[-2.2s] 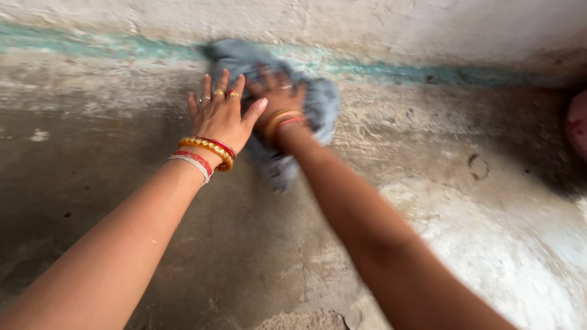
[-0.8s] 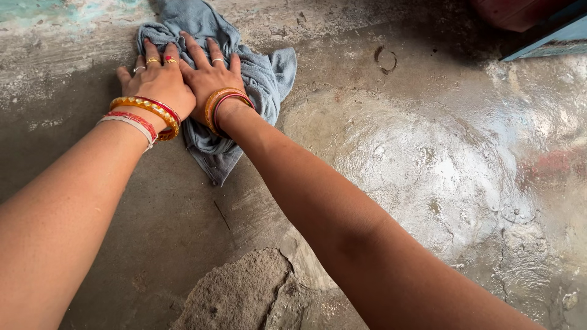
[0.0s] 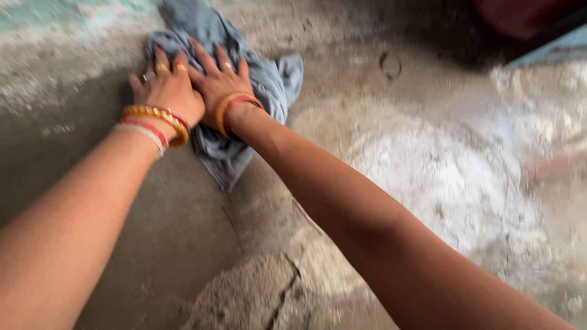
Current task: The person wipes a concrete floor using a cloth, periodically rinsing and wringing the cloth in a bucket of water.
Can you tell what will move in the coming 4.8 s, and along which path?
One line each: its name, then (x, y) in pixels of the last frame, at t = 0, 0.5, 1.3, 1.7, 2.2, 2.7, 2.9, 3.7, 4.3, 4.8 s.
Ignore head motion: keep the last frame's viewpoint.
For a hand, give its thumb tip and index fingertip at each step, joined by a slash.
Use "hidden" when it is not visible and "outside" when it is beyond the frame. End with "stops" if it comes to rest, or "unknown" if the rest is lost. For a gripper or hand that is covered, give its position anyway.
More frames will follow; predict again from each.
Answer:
grey-blue cloth: (231, 92) (383, 58) (33, 92) (292, 62) outside (213, 116) (277, 120) outside (170, 180) (69, 75)
left hand: (196, 94)/(178, 52) (188, 106)/(155, 59) (28, 89)/(2, 75) (32, 122)/outside outside outside outside outside (13, 161)/outside (29, 83)/outside
right hand: (187, 104)/(179, 59) (358, 44)/(386, 19) (31, 106)/(15, 64) (255, 46)/(290, 19) outside (208, 119)/(203, 88) (250, 117)/(260, 88) outside (160, 213)/(152, 175) (65, 97)/(54, 65)

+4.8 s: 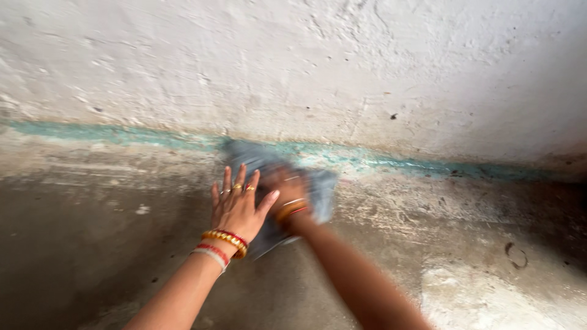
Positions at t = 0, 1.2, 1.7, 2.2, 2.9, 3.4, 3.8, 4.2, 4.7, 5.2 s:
grey-blue cloth: (280, 188) (443, 209) outside outside outside stops
left hand: (276, 195)/(255, 172) (417, 231)/(395, 201) (456, 278)/(431, 242) (528, 298)/(497, 256) outside outside outside outside outside outside
right hand: (259, 195)/(261, 174) (413, 215)/(419, 191) (488, 318)/(506, 294) outside outside outside outside outside outside outside

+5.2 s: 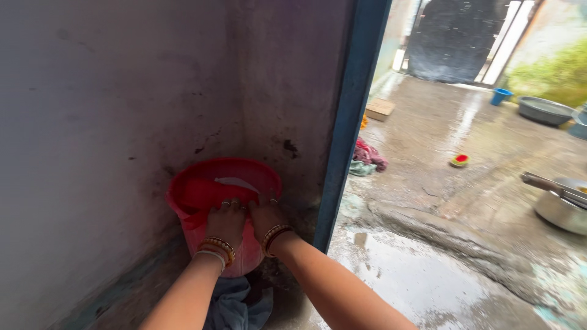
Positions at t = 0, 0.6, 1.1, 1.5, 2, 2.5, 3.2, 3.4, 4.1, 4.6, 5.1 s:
grey-blue cloth: (237, 304) (237, 304) (237, 304) outside (220, 281) (238, 252) (275, 215) (246, 216) (226, 231) (272, 216) (249, 262)
red plastic bucket: (225, 213) outside outside outside hidden hidden hidden hidden hidden hidden hidden
left hand: (233, 223)/(238, 212) outside/(86, 322) outside (198, 283)/(180, 274) (205, 255)/(188, 242) (204, 271)/(198, 257) (206, 267)/(199, 255) (205, 267)/(198, 256) (204, 260)/(188, 248) (210, 268)/(196, 257) (204, 260)/(200, 247)
right hand: (256, 226)/(254, 206) (125, 308)/(105, 290) outside (202, 328)/(195, 299) (212, 280)/(215, 261) (218, 257)/(230, 237) (258, 211)/(277, 201) (225, 219)/(235, 204) (213, 241)/(213, 228) (264, 213)/(274, 204) (235, 269)/(247, 251)

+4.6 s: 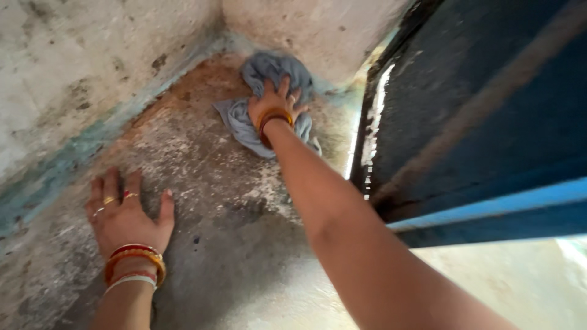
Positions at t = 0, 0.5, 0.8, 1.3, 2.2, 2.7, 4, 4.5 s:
grey-blue cloth: (268, 105) (244, 202) (208, 154) (285, 111) (140, 207) (201, 110) (71, 199) (288, 118)
left hand: (165, 195)/(133, 174) (154, 191)/(138, 164) (164, 194)/(134, 165) (169, 195)/(142, 177) (131, 184)/(78, 176) (232, 121)/(199, 81) (153, 112)/(129, 102) (236, 161)/(201, 140)
right hand: (251, 98)/(266, 81) (213, 199)/(230, 167) (203, 161)/(205, 136) (266, 100)/(296, 95) (165, 135)/(162, 120) (247, 119)/(275, 101) (96, 236)/(66, 209) (282, 113)/(301, 99)

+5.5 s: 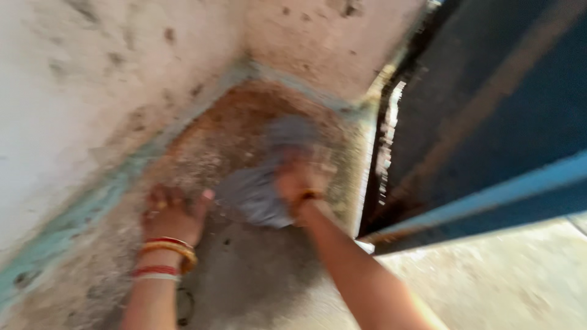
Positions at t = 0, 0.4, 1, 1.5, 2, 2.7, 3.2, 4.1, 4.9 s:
grey-blue cloth: (271, 176) (226, 153) (60, 286) (290, 126) (304, 202) outside outside stops
red plastic bucket: hidden hidden hidden hidden hidden outside outside hidden (320, 114)
left hand: (209, 193)/(171, 180) (197, 184)/(170, 184) (163, 152)/(131, 146) (247, 179)/(216, 168) (261, 195)/(230, 194) (263, 254)/(214, 224) outside outside (262, 215)/(257, 134)
right hand: (231, 173)/(246, 135) (216, 160)/(227, 120) (123, 278)/(97, 256) (290, 120)/(306, 103) (292, 192)/(321, 171) (256, 300)/(266, 249) outside outside (284, 192)/(326, 134)

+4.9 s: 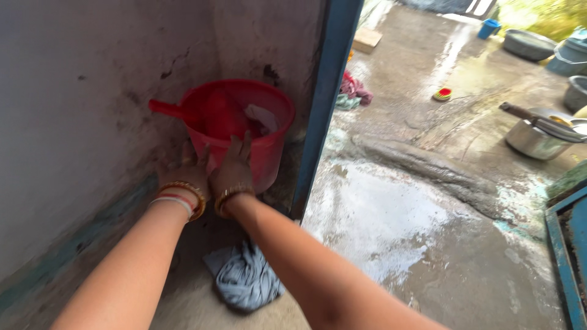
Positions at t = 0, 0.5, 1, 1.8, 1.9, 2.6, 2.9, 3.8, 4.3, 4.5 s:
grey-blue cloth: (246, 277) (246, 277) (246, 277) (246, 277) (246, 277) (246, 277) (246, 277) (268, 254) (269, 194) (294, 173)
red plastic bucket: (238, 133) (235, 120) (233, 113) (214, 103) stops
blue metal door: (328, 101) (328, 101) (328, 101) (341, 36) (342, 35) (300, 45) (283, 55) (280, 95) stops
left hand: (211, 184)/(207, 144) (236, 197)/(227, 170) (245, 164)/(222, 131) (320, 116)/(288, 63) (316, 116)/(289, 66) (255, 113)/(240, 118) (240, 122)/(223, 131) (259, 202)/(249, 207) (305, 187)/(290, 174) (306, 192)/(290, 174)
right hand: (218, 168)/(236, 139) (222, 160)/(225, 148) (202, 137)/(207, 130) (280, 58)/(283, 46) (277, 61)/(281, 50) (263, 110)/(267, 106) (255, 147)/(254, 123) (247, 248)/(262, 216) (262, 219)/(258, 198) (290, 197)/(284, 182)

